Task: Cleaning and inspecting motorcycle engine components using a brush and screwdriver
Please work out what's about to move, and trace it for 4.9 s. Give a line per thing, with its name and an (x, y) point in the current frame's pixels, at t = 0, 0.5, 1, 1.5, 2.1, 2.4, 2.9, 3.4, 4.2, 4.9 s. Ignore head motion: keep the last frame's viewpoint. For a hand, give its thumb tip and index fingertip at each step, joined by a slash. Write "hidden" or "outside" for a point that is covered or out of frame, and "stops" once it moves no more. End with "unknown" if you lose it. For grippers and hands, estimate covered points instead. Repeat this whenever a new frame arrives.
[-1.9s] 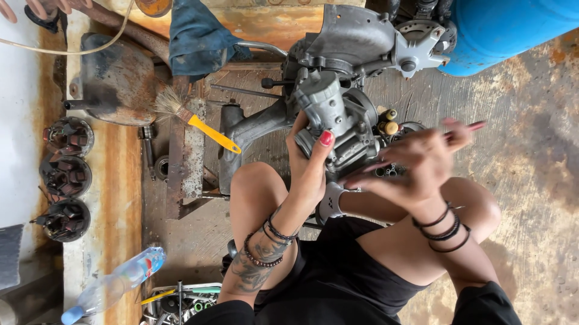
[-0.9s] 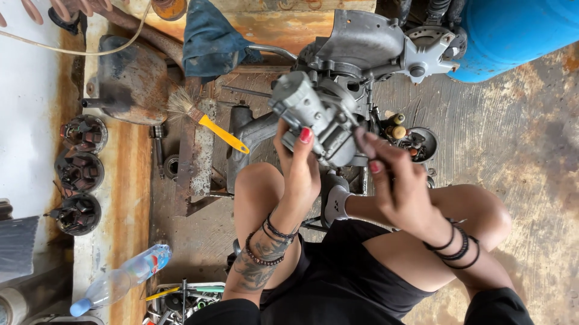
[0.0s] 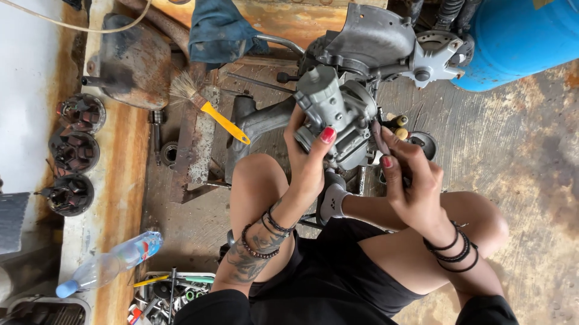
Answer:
grey metal carburetor: (333, 117) (343, 121) (336, 119) (339, 127) (338, 126) (346, 132) (353, 135) (344, 132) (345, 131) (324, 127)
dirty red toothbrush: (382, 143) (386, 142) (419, 153) (384, 179) (379, 171) (404, 163) (396, 166) (400, 159) (386, 163) (379, 169)
left hand: (331, 137)/(316, 101) (334, 137)/(328, 101) (303, 108)/(348, 90) (307, 100)/(349, 96) (308, 103)/(340, 101) (310, 105)/(340, 103) (320, 106)/(347, 104) (319, 108)/(344, 106) (319, 108)/(339, 106) (294, 104)/(330, 95)
right hand: (390, 157)/(382, 142) (397, 157)/(390, 145) (427, 157)/(426, 146) (394, 178)/(383, 169) (392, 174)/(383, 165) (403, 163)/(402, 173) (399, 167)/(400, 180) (400, 157)/(400, 164) (390, 167)/(387, 166) (383, 177)/(379, 164)

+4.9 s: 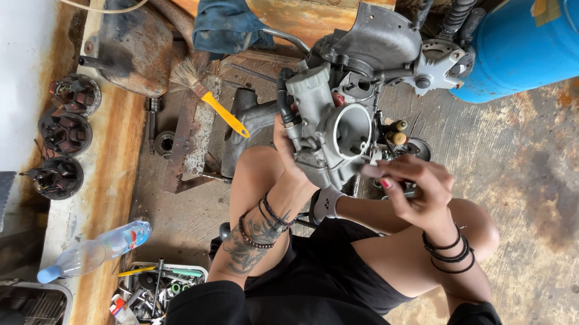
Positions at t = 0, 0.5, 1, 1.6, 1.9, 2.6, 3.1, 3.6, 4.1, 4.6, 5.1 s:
grey metal carburetor: (326, 126) (338, 109) (336, 109) (343, 101) (331, 98) (337, 88) (344, 98) (329, 104) (328, 108) (346, 110) (348, 114)
dirty red toothbrush: (378, 172) (390, 143) (374, 164) (375, 163) (360, 163) (386, 144) (397, 132) (373, 160) (374, 181) (374, 166) (379, 148)
left hand: (298, 100)/(334, 95) (300, 96)/(348, 97) (313, 94)/(350, 92) (319, 100)/(336, 98) (310, 97)/(318, 91) (310, 110)/(302, 76) (365, 136)/(315, 75) (354, 137)/(322, 95) (342, 143)/(323, 106) (342, 127)/(324, 109) (330, 120)/(326, 110)
right hand: (381, 179)/(379, 167) (397, 148)/(392, 140) (384, 165)/(378, 167) (378, 172)/(377, 159) (360, 171)/(362, 161) (396, 143)/(389, 135) (407, 132)/(407, 130) (376, 158)/(378, 150) (374, 169)/(369, 162) (373, 165)/(372, 162) (381, 157)/(381, 158)

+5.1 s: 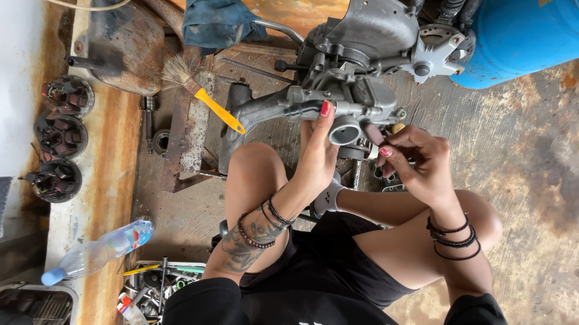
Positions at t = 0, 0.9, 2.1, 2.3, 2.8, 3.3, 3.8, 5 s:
grey metal carburetor: (346, 106) (347, 111) (344, 112) (348, 112) (352, 116) (356, 121) (327, 111) (382, 129)
dirty red toothbrush: (378, 140) (390, 139) (369, 155) (387, 151) (443, 137) (394, 150) (365, 145) (433, 163)
left hand: (327, 113)/(323, 102) (345, 119)/(332, 107) (318, 114)/(319, 110) (312, 106)/(324, 107) (326, 112)/(330, 106) (369, 133)/(349, 93) (302, 119)/(297, 89) (343, 103)/(345, 79)
right hand: (380, 149)/(380, 150) (398, 145)/(404, 146) (380, 154)/(389, 156) (400, 153)/(408, 152) (447, 146)/(436, 146) (398, 151)/(402, 164) (371, 146)/(377, 168) (394, 159)/(424, 120)

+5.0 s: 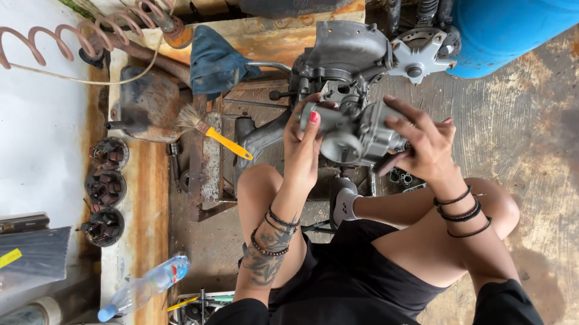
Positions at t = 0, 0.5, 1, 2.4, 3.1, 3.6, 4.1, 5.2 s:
grey metal carburetor: (357, 131) (364, 120) (303, 139) (390, 62) (440, 132) (471, 178) (448, 141) (401, 108)
dirty red toothbrush: (407, 152) (413, 141) (388, 141) (497, 142) (487, 182) (484, 195) (461, 155) (400, 133)
left hand: (319, 114)/(321, 95) (338, 124)/(327, 100) (290, 161)/(273, 129) (369, 78)/(378, 37) (428, 123)/(462, 86) (389, 103)/(396, 79) (394, 87)/(392, 79) (382, 30)/(363, 10)
right hand: (373, 155)/(389, 115) (382, 147)/(398, 92) (345, 161)/(346, 95) (472, 134)/(468, 126) (420, 148)/(452, 125) (463, 186)/(463, 197) (438, 150)/(450, 155) (408, 110)/(401, 122)

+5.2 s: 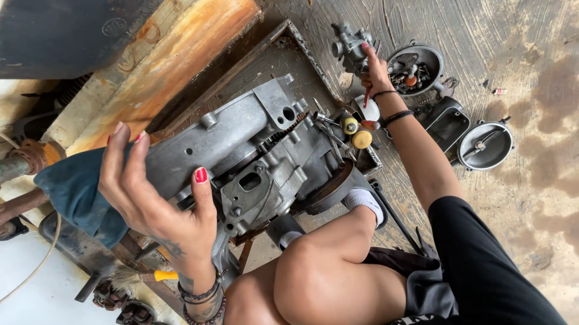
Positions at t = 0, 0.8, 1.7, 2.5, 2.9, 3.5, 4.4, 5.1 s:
dirty red toothbrush: (369, 81) (384, 78) (370, 137) hidden hidden (443, 208) outside (164, 285)
left hand: (200, 176)/(145, 137) (203, 176)/(162, 136) (200, 204)/(158, 154) (210, 193)/(166, 146) (191, 200)/(148, 157) (200, 324)/(195, 319) (184, 323)/(179, 301) (180, 286)/(149, 296)
right hand: (362, 46)/(363, 63) (375, 82)/(381, 89) (374, 146)/(373, 141) (338, 143)/(342, 142) (365, 162)/(364, 160) (424, 231)/(435, 222) outside (373, 237)/(384, 224)

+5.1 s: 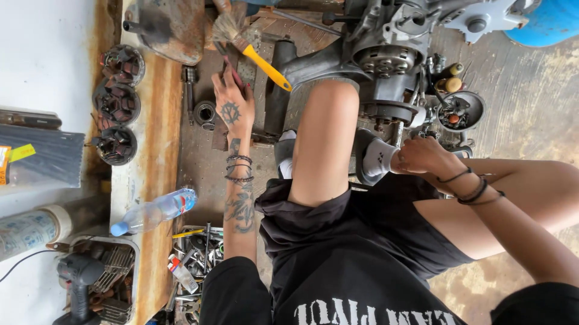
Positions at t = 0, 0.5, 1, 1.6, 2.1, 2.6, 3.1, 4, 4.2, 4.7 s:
yellow-handled paintbrush: (252, 54) (252, 54) (252, 54) (252, 54) (252, 54) (252, 56) (302, 63) (344, 61) (312, 77) (339, 68)
left hand: (243, 87)/(228, 64) (285, 137)/(283, 131) (296, 222)/(296, 212) (297, 187)/(291, 188) (253, 84)/(248, 70) (238, 74)/(215, 60) (246, 75)/(213, 57) (247, 75)/(215, 56) (246, 73)/(216, 55) (244, 72)/(215, 54)
right hand: (399, 166)/(411, 163) (398, 163)/(407, 156) (392, 165)/(397, 150) (398, 161)/(402, 156) (394, 137)/(394, 130) (262, 74)/(268, 56) (318, 86)/(315, 73) (357, 91)/(347, 69) (324, 99)/(318, 87) (342, 97)/(341, 77)

